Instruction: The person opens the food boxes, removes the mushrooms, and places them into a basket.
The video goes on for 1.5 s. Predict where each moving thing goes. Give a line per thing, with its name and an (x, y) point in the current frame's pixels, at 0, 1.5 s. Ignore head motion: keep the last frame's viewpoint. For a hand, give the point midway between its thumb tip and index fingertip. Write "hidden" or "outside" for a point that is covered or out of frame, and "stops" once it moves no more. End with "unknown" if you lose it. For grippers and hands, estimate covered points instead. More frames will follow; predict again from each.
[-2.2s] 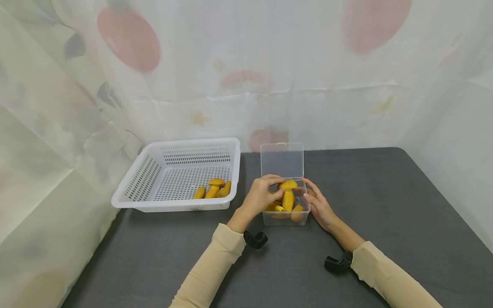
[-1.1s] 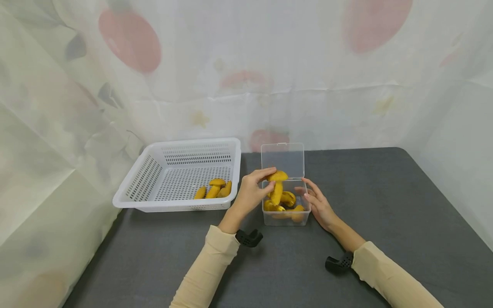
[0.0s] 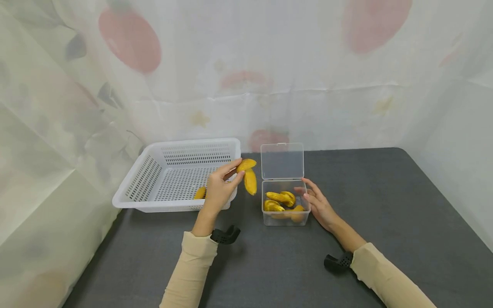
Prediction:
left hand: (238, 167) (208, 173)

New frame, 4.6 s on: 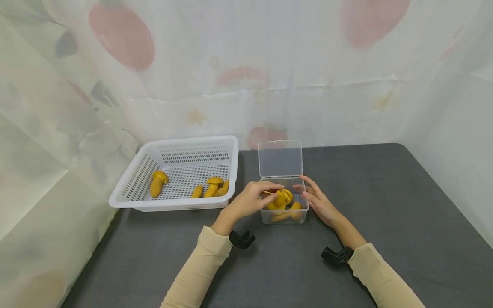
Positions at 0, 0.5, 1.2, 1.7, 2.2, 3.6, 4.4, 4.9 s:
yellow mushroom with tapered stem: (277, 199) (277, 196) (270, 189) (254, 180) (233, 174) hidden (195, 176) (195, 176)
left hand: (276, 195) (272, 186) (262, 181) (243, 175) (219, 169) (201, 167) (230, 174) (259, 186)

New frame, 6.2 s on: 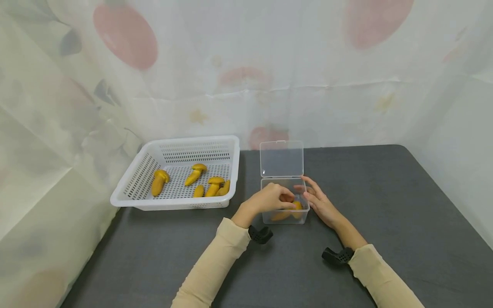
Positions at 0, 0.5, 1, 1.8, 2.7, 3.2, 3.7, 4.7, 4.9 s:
yellow mushroom with dark-spotted cap: (290, 212) (290, 212) (289, 211) (292, 202) (280, 187) (267, 182) (246, 176) (215, 169) (213, 170)
left hand: (292, 205) (290, 208) (289, 210) (291, 202) (276, 186) (262, 183) (240, 176) (207, 168) (205, 169)

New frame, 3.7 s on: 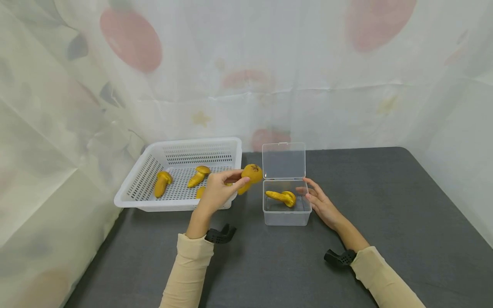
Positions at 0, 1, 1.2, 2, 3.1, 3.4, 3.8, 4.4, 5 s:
yellow mushroom with dark-spotted cap: (249, 177) (218, 170) (216, 170) (212, 186) stops
left hand: (242, 177) (209, 169) (208, 170) (208, 170) (243, 180) (257, 185) (272, 193) (279, 198) (278, 197)

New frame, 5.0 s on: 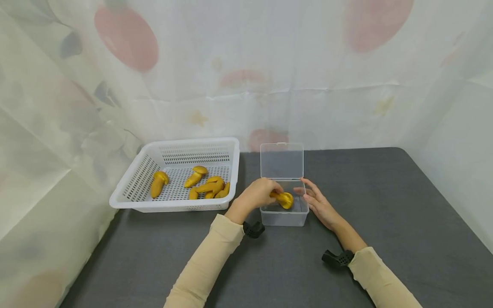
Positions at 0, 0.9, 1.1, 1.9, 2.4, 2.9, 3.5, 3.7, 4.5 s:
yellow mushroom with slender stem: (282, 199) (285, 197) (285, 196) (280, 192) (272, 187) (259, 182) (239, 176) (233, 175) (214, 179)
left hand: (276, 198) (277, 197) (277, 196) (270, 194) (261, 190) (248, 186) (227, 180) (222, 179) (200, 183)

